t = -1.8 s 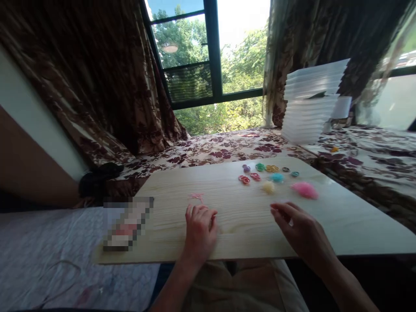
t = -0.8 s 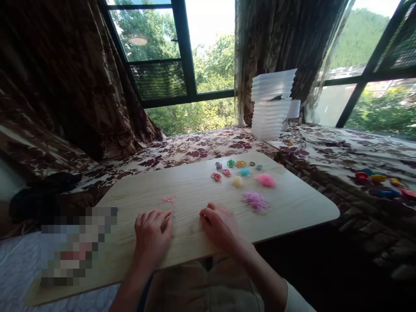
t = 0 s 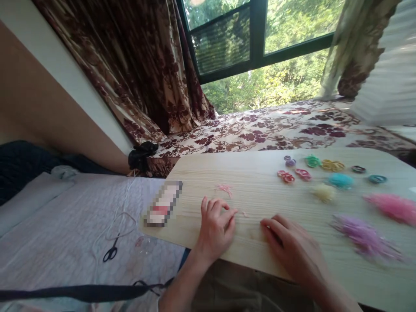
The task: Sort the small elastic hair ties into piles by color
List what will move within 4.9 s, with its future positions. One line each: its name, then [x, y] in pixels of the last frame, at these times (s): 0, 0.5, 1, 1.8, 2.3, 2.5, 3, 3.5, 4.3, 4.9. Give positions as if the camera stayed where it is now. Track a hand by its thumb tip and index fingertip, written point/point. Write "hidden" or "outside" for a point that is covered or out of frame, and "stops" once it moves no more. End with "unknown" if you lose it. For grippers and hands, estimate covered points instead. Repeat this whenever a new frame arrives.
small pink hair tie: [241, 213] [245, 216] [256, 213] [298, 208] outside hidden hidden hidden hidden hidden
small pink hair tie: hidden hidden hidden hidden hidden hidden [231, 196] [231, 196] [228, 204] [230, 204]
left hand: [231, 215]/[239, 211] [242, 213]/[248, 215] [249, 211]/[252, 217] [257, 208]/[264, 212] [259, 212]/[267, 215] [252, 208]/[259, 211] [227, 202]/[234, 202] [223, 203]/[232, 200] [222, 199]/[229, 197] [223, 199]/[227, 203]
right hand: [266, 225]/[262, 226] [267, 224]/[262, 227] [268, 217]/[260, 214] [304, 211]/[296, 211] outside outside [259, 205]/[252, 204] [259, 206]/[255, 205] stops

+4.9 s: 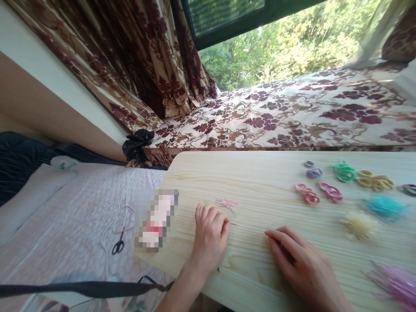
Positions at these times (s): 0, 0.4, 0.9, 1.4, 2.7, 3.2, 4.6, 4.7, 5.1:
small pink hair tie: [233, 224] [250, 230] [270, 236] outside hidden hidden hidden hidden hidden
small pink hair tie: hidden hidden hidden hidden [233, 211] [233, 211] [246, 225] [248, 227] [250, 230]
left hand: [225, 220]/[229, 226] [243, 227]/[249, 233] [250, 231]/[257, 236] [247, 236]/[256, 235] [217, 221]/[224, 214] [216, 218]/[222, 206] [238, 220]/[240, 226] [239, 222]/[242, 229] [242, 228]/[246, 233]
right hand: [273, 241]/[265, 234] [274, 239]/[266, 233] [278, 238]/[271, 239] outside [254, 235]/[249, 233] [254, 236]/[249, 234] [259, 234]/[254, 231] [260, 234]/[254, 228] [260, 234]/[254, 226]

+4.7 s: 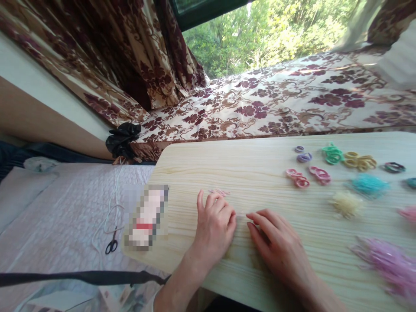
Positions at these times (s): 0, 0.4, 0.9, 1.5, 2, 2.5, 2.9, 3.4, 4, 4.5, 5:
small pink hair tie: [240, 216] [243, 218] [251, 219] outside outside hidden hidden hidden hidden hidden hidden
small purple hair tie: hidden hidden hidden hidden hidden hidden hidden hidden [212, 198] [210, 200] [241, 209]
left hand: [232, 211]/[235, 217] [234, 217]/[238, 222] [230, 211]/[236, 214] [251, 222]/[260, 222] [245, 221]/[252, 220] [225, 212]/[232, 213] [206, 203]/[211, 203] [209, 194]/[214, 191] [204, 196]/[208, 199] [203, 195]/[206, 202] [235, 211]/[241, 212]
right hand: [252, 221]/[246, 216] [252, 221]/[246, 214] [256, 219]/[251, 222] outside outside unknown

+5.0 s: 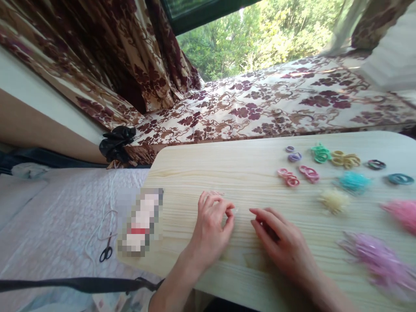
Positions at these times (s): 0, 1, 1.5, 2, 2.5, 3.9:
small purple hair tie: [235, 210] [292, 237] [402, 258] hidden hidden hidden
small purple hair tie: hidden hidden hidden hidden [209, 207] [217, 214]
left hand: [229, 212]/[235, 212] [233, 218]/[243, 212] [231, 214]/[237, 214] [203, 210]/[206, 211] [205, 203]/[207, 209] [211, 211]/[215, 215]
right hand: [256, 220]/[248, 212] [302, 241]/[292, 241] [409, 272]/[400, 256] [257, 225]/[252, 225] stops

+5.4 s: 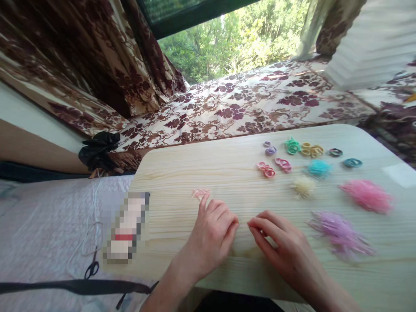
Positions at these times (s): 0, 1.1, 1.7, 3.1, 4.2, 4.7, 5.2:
small purple hair tie: [248, 224] [359, 246] hidden hidden hidden hidden hidden
small pale yellow hair tie: hidden hidden [199, 200] [198, 202] [236, 214] [240, 213] [315, 186]
left hand: [234, 222]/[237, 228] [233, 226]/[240, 227] [205, 214]/[212, 215] [194, 205]/[197, 211] [230, 215]/[233, 223] [236, 214]/[238, 221] [228, 211]/[231, 218]
right hand: [254, 225]/[248, 228] [372, 258]/[362, 247] [254, 222]/[246, 219] [243, 214]/[237, 213] [243, 216]/[238, 218] [248, 214]/[242, 217] [318, 189]/[312, 188]

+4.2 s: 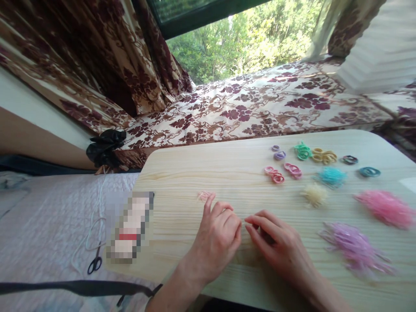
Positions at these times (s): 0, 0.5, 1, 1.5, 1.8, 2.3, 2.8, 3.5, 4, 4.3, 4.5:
small pale yellow hair tie: [243, 221] [248, 220] [330, 196] [325, 196] hidden hidden hidden hidden hidden hidden hidden
small pale yellow hair tie: hidden hidden hidden hidden hidden [199, 198] [200, 199] [232, 220] [241, 221] [261, 219] [308, 206]
left hand: [236, 221]/[240, 230] [244, 220]/[246, 228] [234, 217]/[238, 225] [226, 217]/[231, 222] [206, 210]/[210, 215] [195, 200]/[198, 202] [196, 198]/[199, 202] [228, 217]/[231, 223] [233, 221]/[237, 228] [229, 217]/[233, 221] [228, 217]/[233, 219]
right hand: [251, 224]/[245, 224] [256, 222]/[250, 224] [334, 199]/[326, 198] [337, 195]/[332, 190] [279, 220]/[273, 212] [248, 224]/[242, 220] [248, 223]/[242, 220] [249, 223]/[242, 219] [250, 224]/[244, 225] [268, 222]/[263, 223] [312, 213]/[308, 211]

